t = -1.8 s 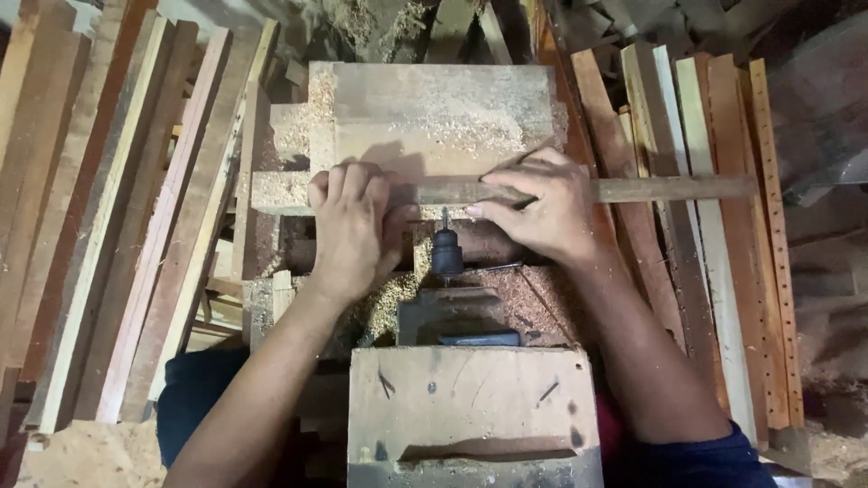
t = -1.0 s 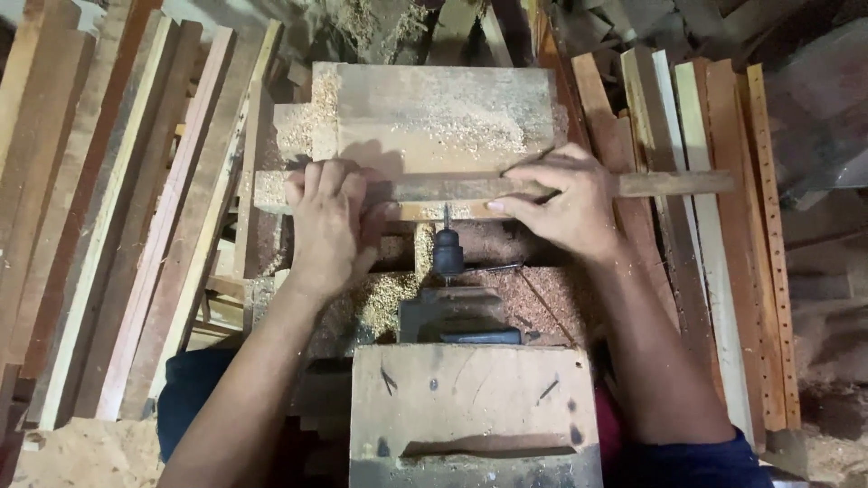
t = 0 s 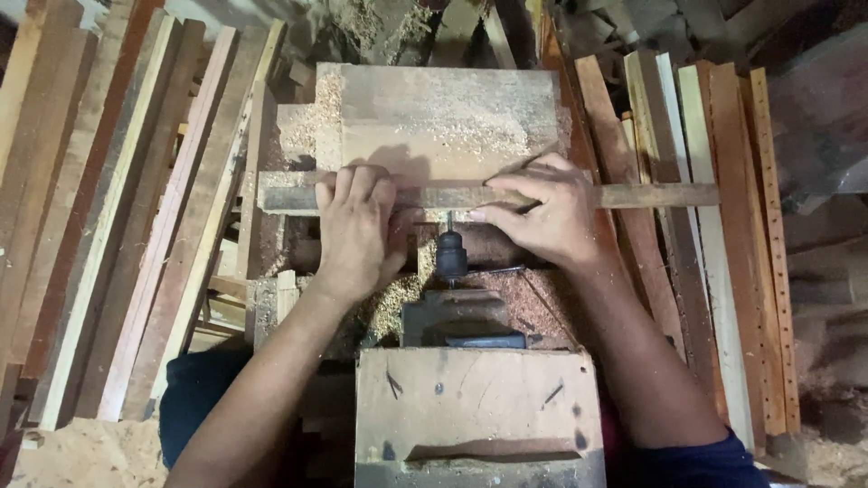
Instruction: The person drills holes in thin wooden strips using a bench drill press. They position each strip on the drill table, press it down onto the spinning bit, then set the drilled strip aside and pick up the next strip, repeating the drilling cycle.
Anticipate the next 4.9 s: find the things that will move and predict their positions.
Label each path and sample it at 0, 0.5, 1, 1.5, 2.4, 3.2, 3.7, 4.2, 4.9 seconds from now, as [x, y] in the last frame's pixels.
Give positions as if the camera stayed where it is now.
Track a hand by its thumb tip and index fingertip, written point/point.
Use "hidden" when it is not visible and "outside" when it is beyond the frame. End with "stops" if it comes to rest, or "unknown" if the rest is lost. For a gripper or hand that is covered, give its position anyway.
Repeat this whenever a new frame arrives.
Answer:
grey-brown wooden strip: [488, 197] [470, 189] [467, 196] [446, 188] [425, 184] [402, 185] [399, 190] [374, 187] [371, 192]
left hand: [408, 221]/[393, 204] [387, 211]/[376, 183] [382, 215]/[378, 193] [407, 210]/[391, 190] [383, 204]/[379, 179] [405, 207]/[395, 191] [407, 208]/[398, 193] [400, 205]/[390, 190] [406, 208]/[393, 198]
right hand: [473, 214]/[488, 188] [496, 205]/[511, 177] [497, 211]/[512, 187] [478, 202]/[491, 181] [499, 200]/[512, 173] [481, 200]/[492, 175] [494, 207]/[505, 172] [498, 204]/[511, 177] [491, 206]/[508, 179]

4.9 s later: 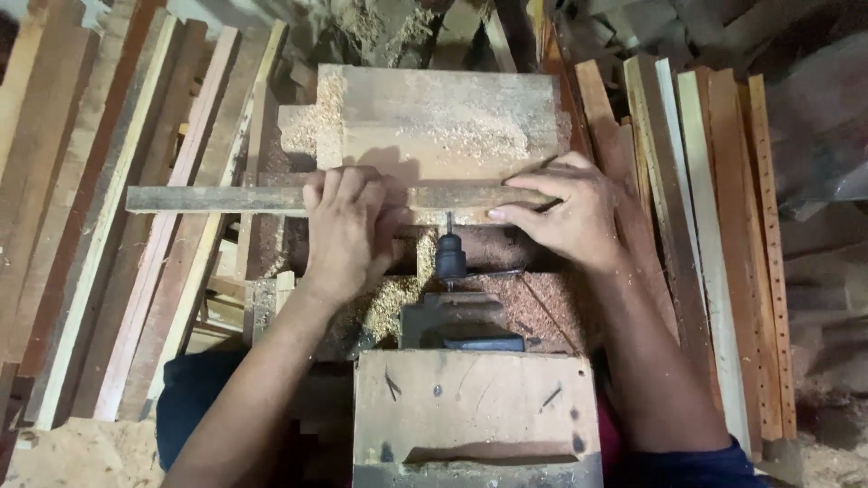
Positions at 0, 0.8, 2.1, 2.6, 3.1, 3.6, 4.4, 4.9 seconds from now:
grey-brown wooden strip: [369, 198] [347, 196] [310, 196] [293, 195] [286, 200] [270, 198] [257, 195] [247, 199]
left hand: [404, 214]/[391, 204] [417, 210]/[401, 200] [406, 214]/[400, 189] [386, 216]/[381, 193] [407, 214]/[399, 207] [401, 219]/[397, 199] [386, 226]/[399, 196] [415, 210]/[407, 203]
right hand: [489, 213]/[506, 186] [474, 209]/[488, 182] [474, 211]/[481, 185] [485, 207]/[492, 179] [485, 210]/[488, 186] [481, 205]/[484, 178] [478, 202]/[476, 174] [473, 213]/[475, 183]

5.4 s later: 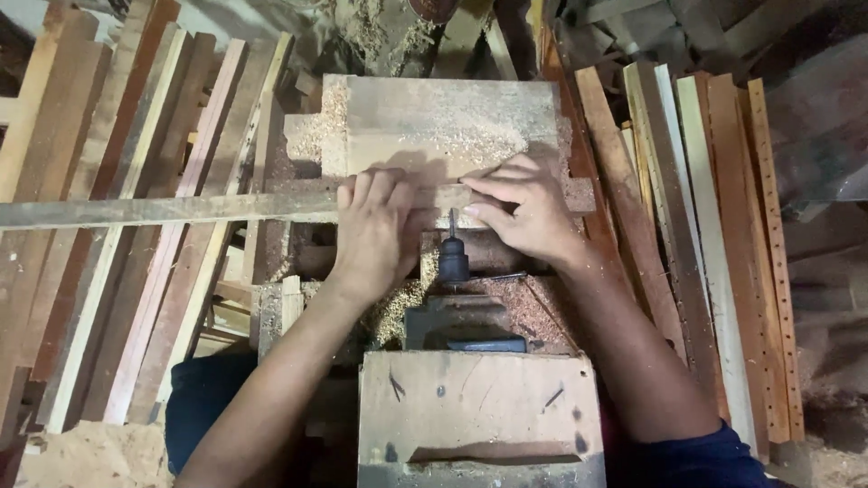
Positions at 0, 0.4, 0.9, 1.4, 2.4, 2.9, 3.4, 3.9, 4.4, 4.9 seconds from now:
grey-brown wooden strip: [235, 207] [234, 211] [234, 211] [353, 187] [790, 276] [781, 246] stops
pink wooden strip: [174, 228] [174, 228] [174, 228] [174, 228] [174, 228] [174, 228] [174, 228] [186, 214] [171, 215] [304, 198]
left hand: [417, 218]/[415, 205] [422, 215]/[416, 206] [415, 204]/[422, 195] [424, 226]/[430, 195] [820, 274]/[808, 264] [702, 225]/[715, 174] [246, 285]/[246, 282] [155, 326]/[123, 333] [155, 342]/[133, 340] [160, 359]/[162, 313]
right hand: [467, 211]/[464, 185] [469, 214]/[467, 188] [472, 202]/[468, 179] [556, 274]/[568, 213] [828, 368]/[838, 357] [762, 332]/[800, 309] [451, 278]/[425, 244] [235, 282]/[218, 251] [196, 268]/[188, 247] [229, 281]/[194, 262]

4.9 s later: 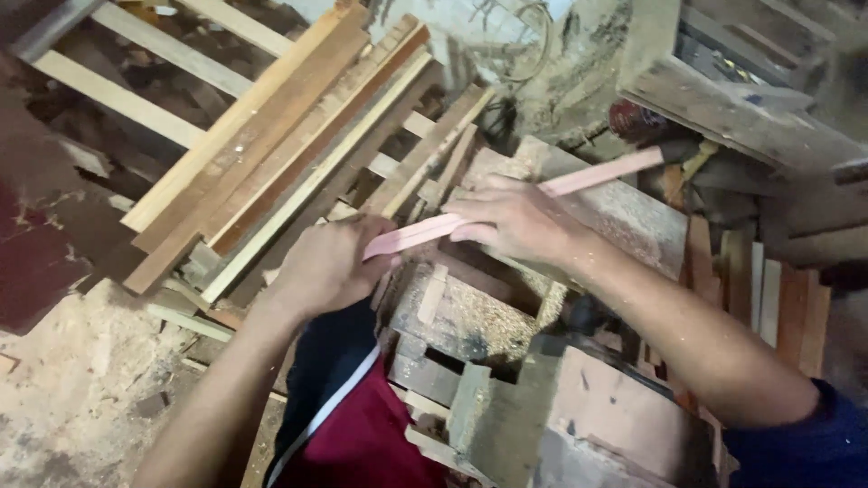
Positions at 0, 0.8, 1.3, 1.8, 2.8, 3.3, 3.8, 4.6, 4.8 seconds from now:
pink wooden strip: [509, 203] [700, 306] [751, 330] [750, 327] [731, 325] [729, 323] [708, 310] stops
left hand: [388, 266]/[394, 235] [575, 253]/[582, 236] [608, 272]/[620, 260] [611, 271]/[617, 266] [594, 272]/[594, 258] [598, 272]/[602, 261] [561, 267]/[585, 245] [573, 265]/[581, 252] [597, 263]/[616, 250]
right hand: [454, 235]/[438, 211] [670, 297]/[686, 274] [655, 292]/[673, 275] [654, 287]/[671, 274] [642, 282]/[657, 269] [640, 283]/[654, 271] [654, 291]/[675, 273] stops

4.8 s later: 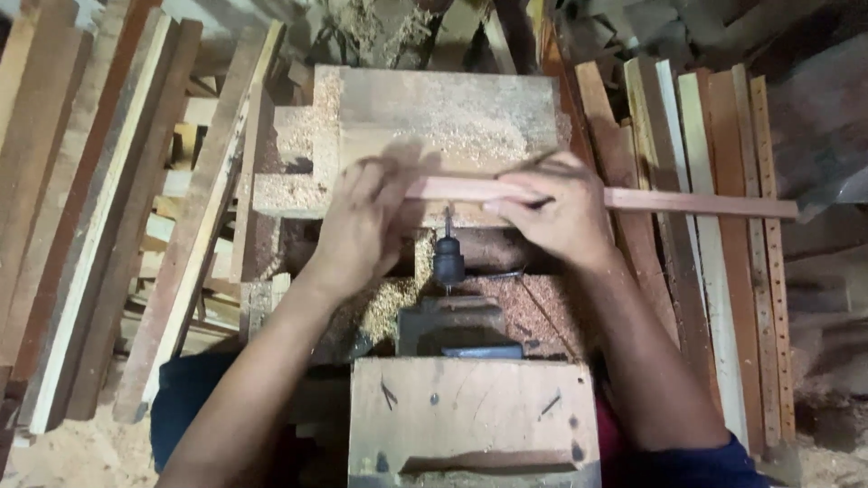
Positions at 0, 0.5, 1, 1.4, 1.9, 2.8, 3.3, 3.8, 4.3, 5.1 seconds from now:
pink wooden strip: [583, 197] [570, 196] [565, 202] [556, 198] [551, 199] [536, 194] [522, 186] [512, 193] [509, 195] [487, 198]
left hand: [413, 207]/[426, 183] [417, 215]/[407, 195] [410, 220]/[405, 194] [419, 215]/[410, 186] [422, 214]/[410, 189] [417, 211]/[404, 184] [387, 231]/[392, 181] [421, 207]/[408, 183] [409, 216]/[402, 189] [418, 212]/[409, 188]

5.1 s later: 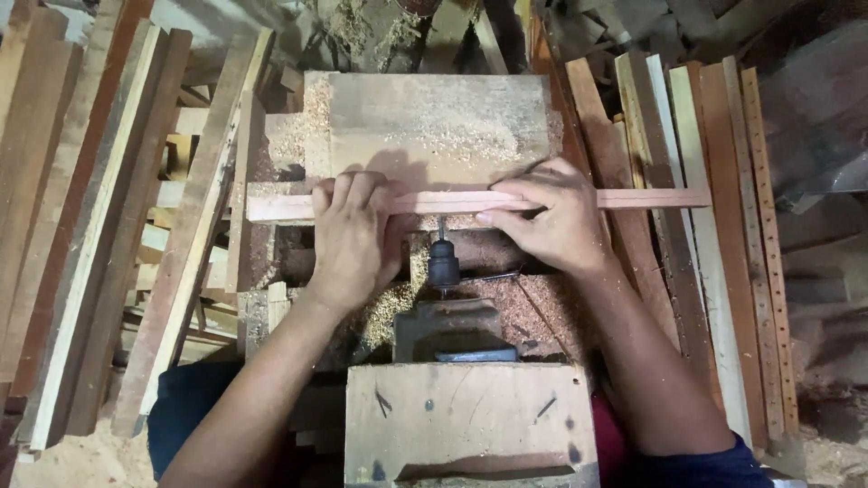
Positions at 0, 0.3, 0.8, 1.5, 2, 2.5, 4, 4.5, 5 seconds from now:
pink wooden strip: [479, 202] [477, 196] [458, 199] [445, 192] [434, 197] [433, 205] [389, 199] [386, 203] [363, 195]
left hand: [410, 217]/[400, 194] [406, 213]/[395, 197] [412, 214]/[400, 191] [386, 253]/[383, 187] [412, 213]/[399, 190] [410, 219]/[399, 199] [411, 217]/[404, 191] [417, 212]/[406, 196] [401, 219]/[393, 195]

